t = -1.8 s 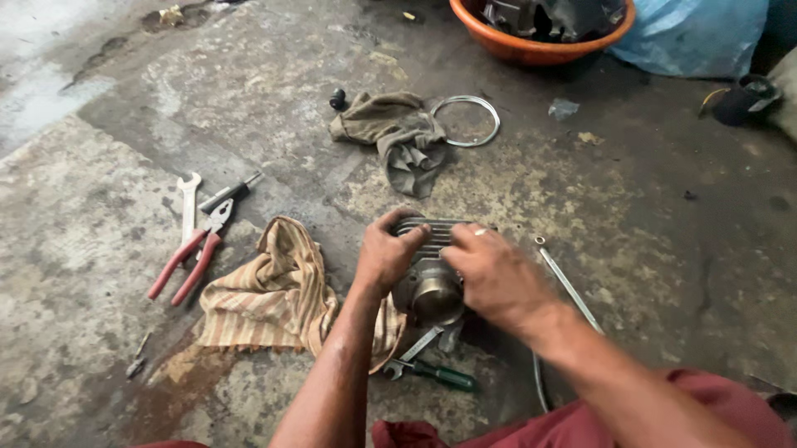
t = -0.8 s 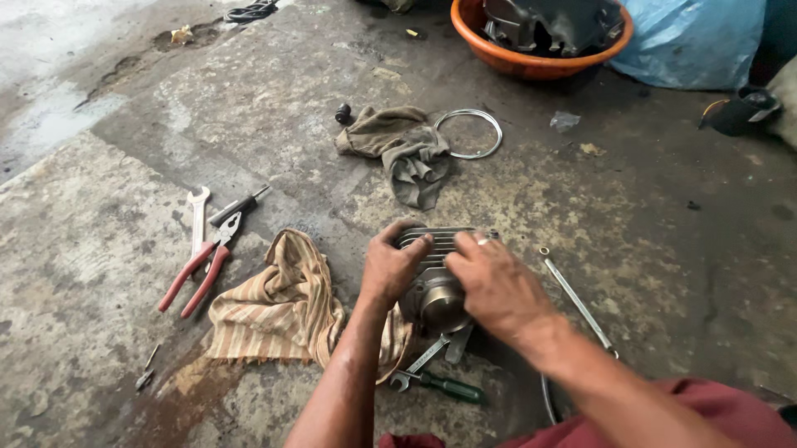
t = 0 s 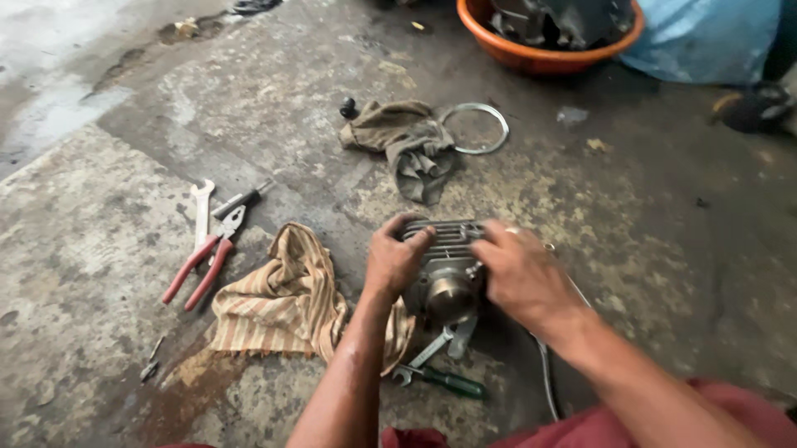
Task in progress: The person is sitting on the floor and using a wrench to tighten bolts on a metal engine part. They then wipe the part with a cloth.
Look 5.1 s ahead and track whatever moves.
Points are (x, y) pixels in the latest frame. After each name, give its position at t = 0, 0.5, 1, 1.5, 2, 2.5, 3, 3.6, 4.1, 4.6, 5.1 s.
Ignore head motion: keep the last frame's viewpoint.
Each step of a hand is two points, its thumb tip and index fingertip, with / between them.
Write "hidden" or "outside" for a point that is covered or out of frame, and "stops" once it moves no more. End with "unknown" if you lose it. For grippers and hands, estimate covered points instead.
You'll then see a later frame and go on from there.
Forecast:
small dark piece of sandpaper: (474, 249) (485, 243) (460, 252) (481, 251) (509, 251) (536, 250) (475, 259) (459, 258) (481, 251) (526, 252) (567, 252)
right hand: (481, 260)/(469, 255) (509, 260)/(499, 253) (484, 259)/(466, 246) (496, 262)/(466, 252) (487, 262)/(466, 253) (556, 270)/(527, 251) (495, 269)/(470, 258) (493, 269)/(471, 261) (498, 264)/(474, 251) (479, 267)/(461, 259) (571, 270)/(554, 250)

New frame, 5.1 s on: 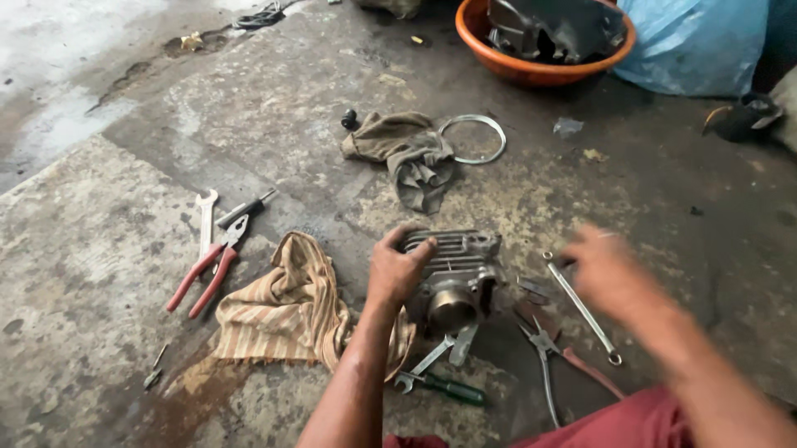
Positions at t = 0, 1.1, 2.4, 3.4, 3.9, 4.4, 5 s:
small dark piece of sandpaper: (562, 259) (560, 281) (490, 256) (490, 255) (489, 256) (474, 258) (490, 256)
right hand: (566, 276)/(550, 257) (575, 290)/(553, 280) (498, 262)/(494, 247) (495, 263)/(494, 248) (495, 265)/(494, 252) (484, 263)/(480, 256) (497, 259)/(495, 249)

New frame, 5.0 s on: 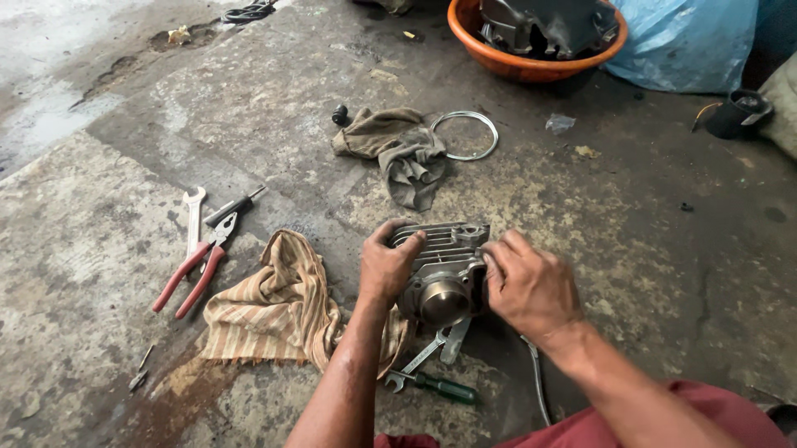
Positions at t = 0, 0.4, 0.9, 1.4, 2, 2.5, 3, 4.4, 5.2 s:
small dark piece of sandpaper: (482, 253) (469, 253) (482, 251) (478, 250) (482, 252) (460, 257) (449, 261) (489, 251) (494, 249)
right hand: (489, 256)/(487, 245) (477, 256)/(469, 251) (490, 255)/(489, 248) (487, 255)/(486, 247) (491, 254)/(487, 246) (475, 266)/(462, 258) (469, 265)/(455, 264) (515, 257)/(491, 250) (503, 253)/(498, 234)

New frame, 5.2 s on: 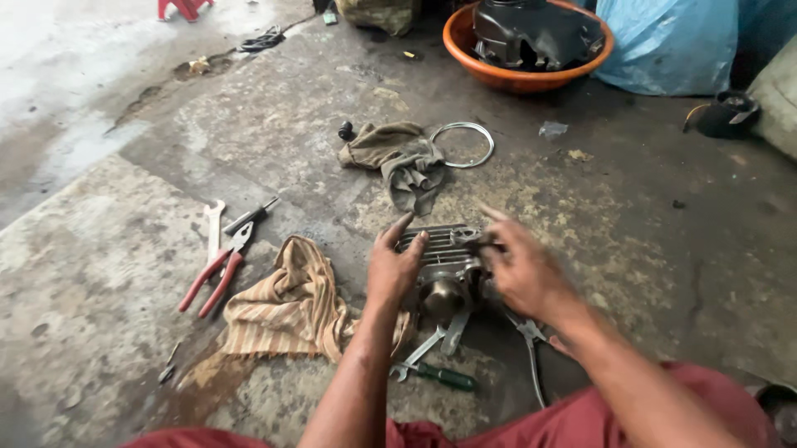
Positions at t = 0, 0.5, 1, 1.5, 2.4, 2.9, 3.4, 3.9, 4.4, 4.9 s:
small dark piece of sandpaper: (483, 245) (465, 236) (507, 245) (489, 241) (483, 246) (479, 246) (480, 248) (487, 250) (479, 248) (487, 247)
right hand: (491, 249)/(487, 231) (466, 253)/(465, 240) (513, 251)/(509, 241) (497, 246)/(493, 233) (491, 248)/(483, 241) (486, 247)/(482, 238) (498, 251)/(482, 243) (505, 259)/(500, 266) (499, 252)/(482, 239) (506, 250)/(489, 246)

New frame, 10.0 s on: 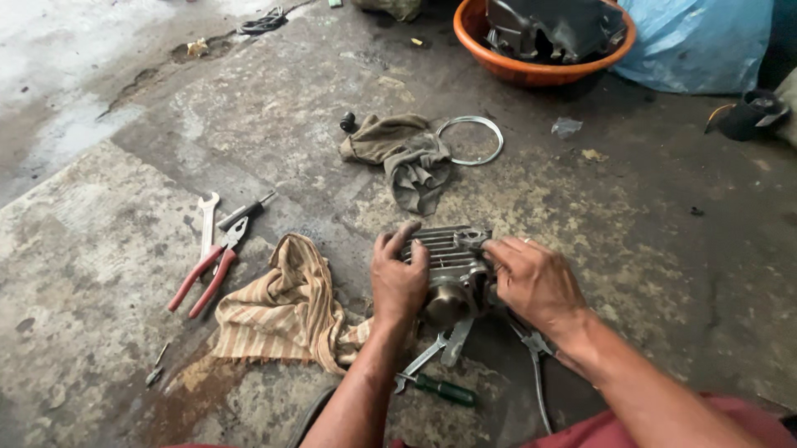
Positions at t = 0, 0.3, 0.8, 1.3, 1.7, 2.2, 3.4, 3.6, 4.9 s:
small dark piece of sandpaper: (484, 251) (488, 255) (474, 251) (467, 251) (486, 251) (468, 262) (460, 251) (453, 251) (456, 263)
right hand: (505, 260)/(492, 245) (508, 262)/(492, 249) (500, 259)/(482, 254) (494, 247)/(472, 248) (515, 245)/(497, 248) (474, 264)/(469, 254) (462, 258)/(462, 245) (459, 253)/(456, 246) (483, 264)/(467, 254)

